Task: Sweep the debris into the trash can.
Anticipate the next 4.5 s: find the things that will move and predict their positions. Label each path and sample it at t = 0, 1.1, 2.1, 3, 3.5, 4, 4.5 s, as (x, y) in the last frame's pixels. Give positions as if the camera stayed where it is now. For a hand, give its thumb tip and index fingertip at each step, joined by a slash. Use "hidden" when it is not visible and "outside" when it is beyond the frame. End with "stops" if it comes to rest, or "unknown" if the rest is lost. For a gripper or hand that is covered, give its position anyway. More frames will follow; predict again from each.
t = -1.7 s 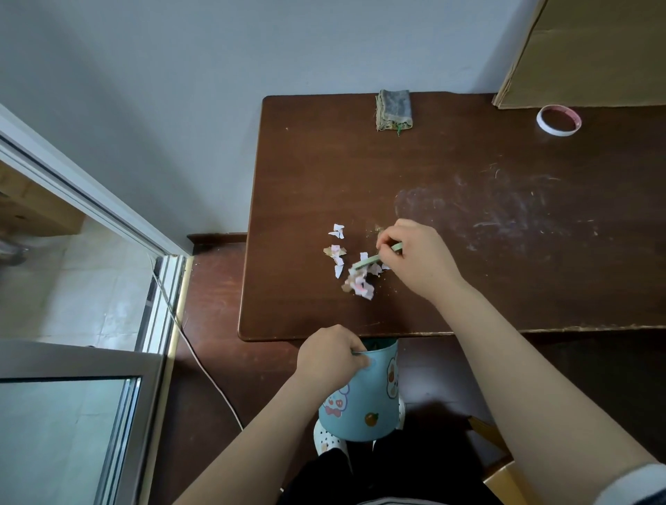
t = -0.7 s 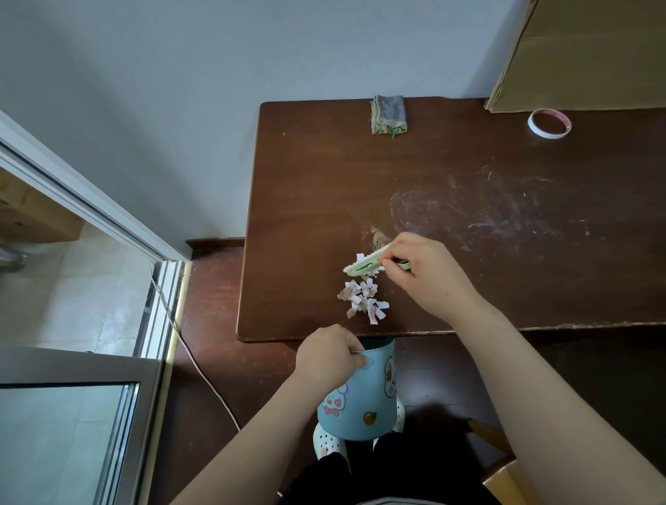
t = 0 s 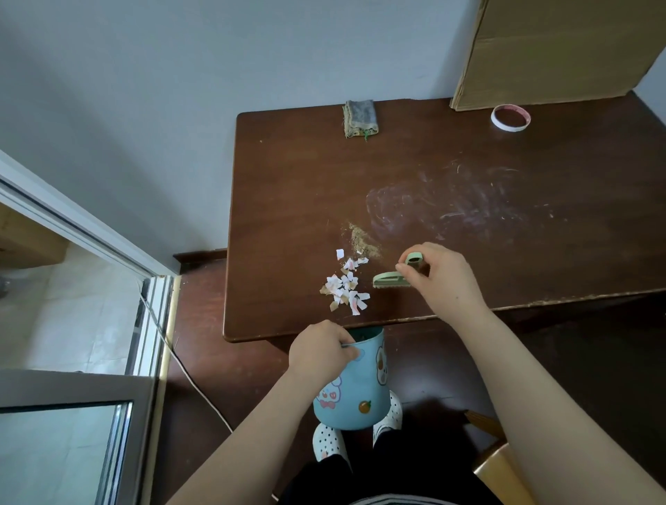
small green hand brush: (395, 276) (363, 303) (354, 283) (355, 299) (373, 307) (366, 297) (367, 279)
pile of paper scraps: (346, 287) (343, 280) (344, 276) (348, 282) (349, 279) (350, 269) (350, 282)
right hand: (399, 262)/(400, 265) (367, 287)/(368, 295) (358, 276)/(355, 279) (356, 285)/(357, 292) (376, 288)/(376, 295) (368, 286)/(368, 292) (371, 270)/(370, 274)

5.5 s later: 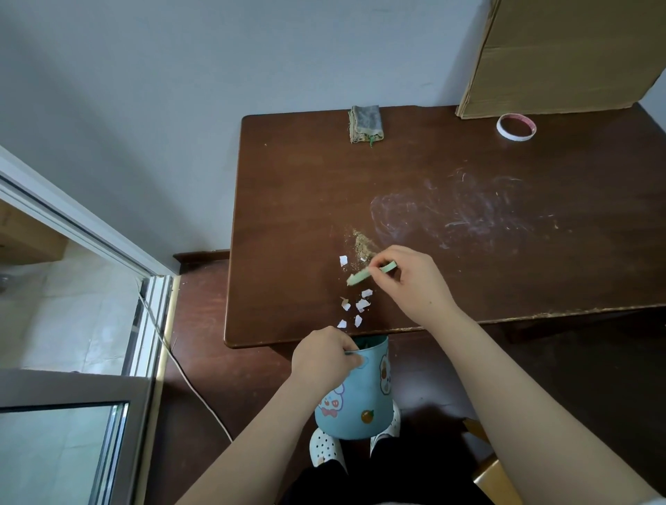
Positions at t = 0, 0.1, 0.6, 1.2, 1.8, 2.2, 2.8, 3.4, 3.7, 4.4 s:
small green hand brush: (367, 273) (366, 249) (371, 274) (379, 306) (372, 301) (371, 327) (379, 292) (389, 283) (388, 231) (372, 235)
pile of paper scraps: (356, 305) (356, 307) (355, 305) (363, 327) (345, 319) (349, 335) (353, 314) hidden hidden hidden
right hand: (373, 266)/(370, 271) (365, 258)/(362, 258) (375, 263)/(374, 269) (381, 290)/(381, 295) (380, 292)/(377, 294) (369, 312)/(371, 319) (386, 281)/(384, 286) (393, 268)/(390, 271) (394, 230)/(389, 226) (379, 234)/(374, 233)

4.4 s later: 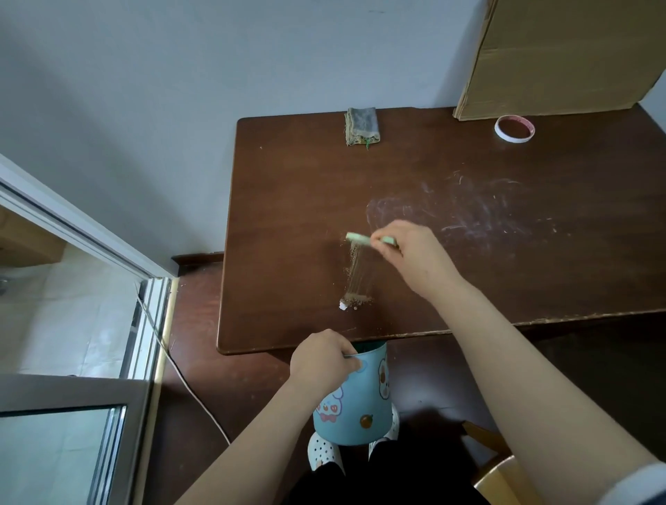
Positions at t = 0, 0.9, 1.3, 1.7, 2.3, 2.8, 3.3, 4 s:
light blue cartoon trash can: (357, 398) (356, 397) (355, 397) (355, 398) (366, 414) (424, 395) (313, 241) (271, 229)
small green hand brush: (366, 241) (353, 244) (352, 290) (362, 273) (374, 284) (441, 245) (406, 222) (346, 243)
pile of paper scraps: hidden hidden hidden hidden (372, 384) (434, 372) (307, 217) (265, 207)
left hand: (361, 357)/(357, 359) (359, 355)/(357, 358) (359, 356)/(356, 358) (360, 356)/(357, 358) (374, 390)/(371, 390) (418, 376)/(416, 379) (312, 247)/(306, 247) (271, 237)/(267, 238)
right hand: (373, 239)/(368, 238) (362, 240)/(357, 244) (363, 279)/(358, 287) (372, 272)/(370, 278) (390, 285)/(381, 284) (465, 240)/(452, 240) (421, 202)/(414, 203) (356, 232)/(348, 240)

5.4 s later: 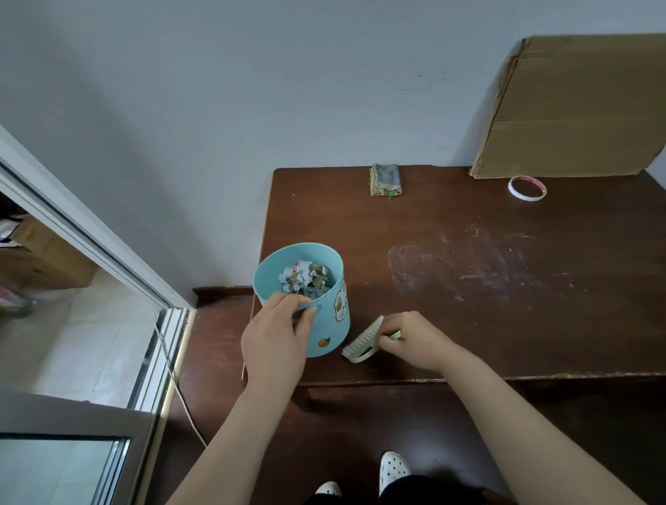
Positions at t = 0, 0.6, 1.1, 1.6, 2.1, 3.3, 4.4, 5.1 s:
light blue cartoon trash can: (305, 296) (304, 293) (319, 285) (314, 295) (312, 316) (416, 485) (386, 444) (379, 444)
small green hand brush: (366, 342) (376, 286) (390, 304) (375, 334) (383, 331) (437, 341) (403, 337) (397, 384)
pile of paper scraps: (306, 279) (306, 277) (323, 268) (318, 278) (314, 297) (422, 451) (387, 408) (382, 406)
small pile of brown dust: (379, 343) (379, 343) (379, 343) (373, 348) (375, 349) (382, 357) (376, 351) (370, 358)
left hand: (311, 305)/(305, 306) (310, 306)/(304, 302) (325, 297)/(321, 295) (321, 308)/(316, 306) (320, 330)/(313, 327) (424, 474)/(418, 467) (395, 423)/(392, 433) (387, 418)/(383, 422)
right hand: (378, 340)/(374, 350) (383, 278)/(385, 289) (398, 292)/(400, 311) (380, 319)/(388, 347) (390, 319)/(388, 336) (454, 336)/(447, 340) (416, 324)/(415, 340) (406, 363)/(413, 379)

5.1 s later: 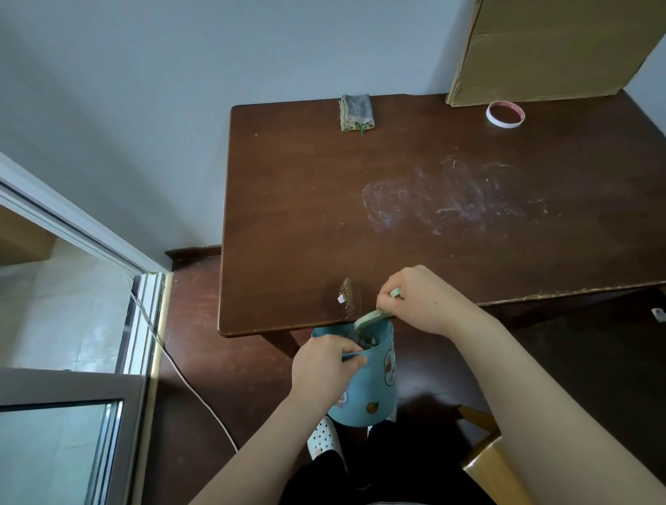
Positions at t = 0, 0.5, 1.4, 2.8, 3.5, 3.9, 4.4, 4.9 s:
light blue cartoon trash can: (359, 375) (354, 376) (350, 377) (360, 378) (345, 386) (366, 402) (384, 305) (311, 167)
small green hand brush: (374, 317) (355, 292) (348, 284) (365, 321) (338, 337) (360, 311) (384, 191) (360, 108)
pile of paper scraps: (361, 340) (357, 341) (351, 341) (365, 341) (350, 348) (374, 366) (384, 266) (313, 157)
left hand: (366, 351)/(363, 354) (359, 350)/(359, 353) (357, 351)/(354, 352) (370, 348)/(365, 353) (351, 357)/(352, 360) (376, 387)/(374, 383) (377, 297)/(374, 292) (320, 190)/(321, 184)
right hand: (383, 296)/(389, 310) (366, 279)/(374, 296) (358, 269)/(359, 285) (372, 303)/(390, 326) (343, 314)/(368, 340) (368, 281)/(368, 307) (416, 179)/(394, 195) (384, 98)/(371, 108)

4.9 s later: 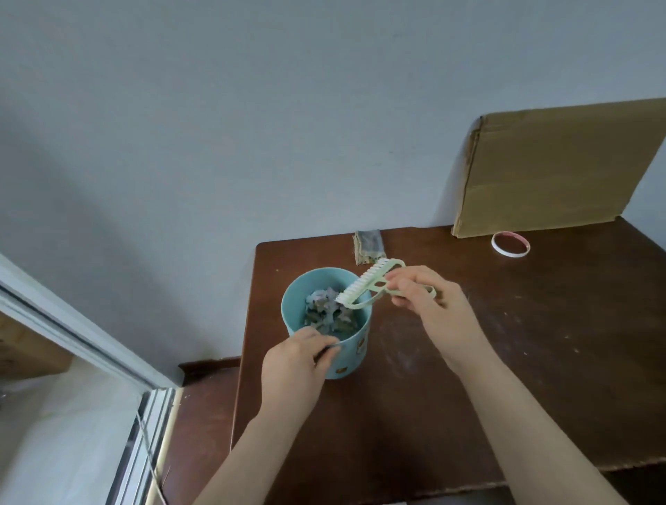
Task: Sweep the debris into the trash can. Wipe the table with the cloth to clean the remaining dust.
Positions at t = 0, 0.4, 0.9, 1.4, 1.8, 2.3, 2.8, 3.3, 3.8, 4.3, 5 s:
light blue cartoon trash can: (329, 321) (309, 269) (290, 246) stops
small green hand brush: (375, 284) (337, 243) (321, 227) (318, 215) (313, 215) stops
folded gray-green cloth: (369, 247) (369, 247) (369, 247) (369, 247) (369, 247) (367, 243) (360, 266) (413, 272) (480, 255) (535, 249) (497, 245)
white and pink tape ring: (510, 245) (510, 245) (510, 245) (510, 245) (510, 245) (510, 245) (510, 245) (510, 245) (510, 245) (508, 247) (507, 300)
pile of paper scraps: (331, 312) (310, 266) (292, 246) (294, 245) (294, 245) (294, 245) (294, 245) (294, 245) hidden hidden hidden
left hand: (338, 353)/(339, 348) (324, 283)/(323, 280) (301, 252)/(301, 252) (305, 260)/(298, 255) (304, 263)/(299, 257) (337, 290)/(335, 284) (374, 293)/(372, 287) (409, 295)/(409, 290) (481, 276)/(476, 265) (523, 260)/(514, 252) (523, 276)/(502, 283)
right hand: (396, 281)/(385, 288) (358, 255)/(350, 243) (341, 248)/(342, 241) (330, 240)/(325, 227) (320, 233)/(317, 222) (357, 245)/(367, 233) (370, 273)/(361, 266) (425, 263)/(417, 254) (496, 251)/(489, 241) (554, 242)/(545, 234) (516, 239)/(506, 233)

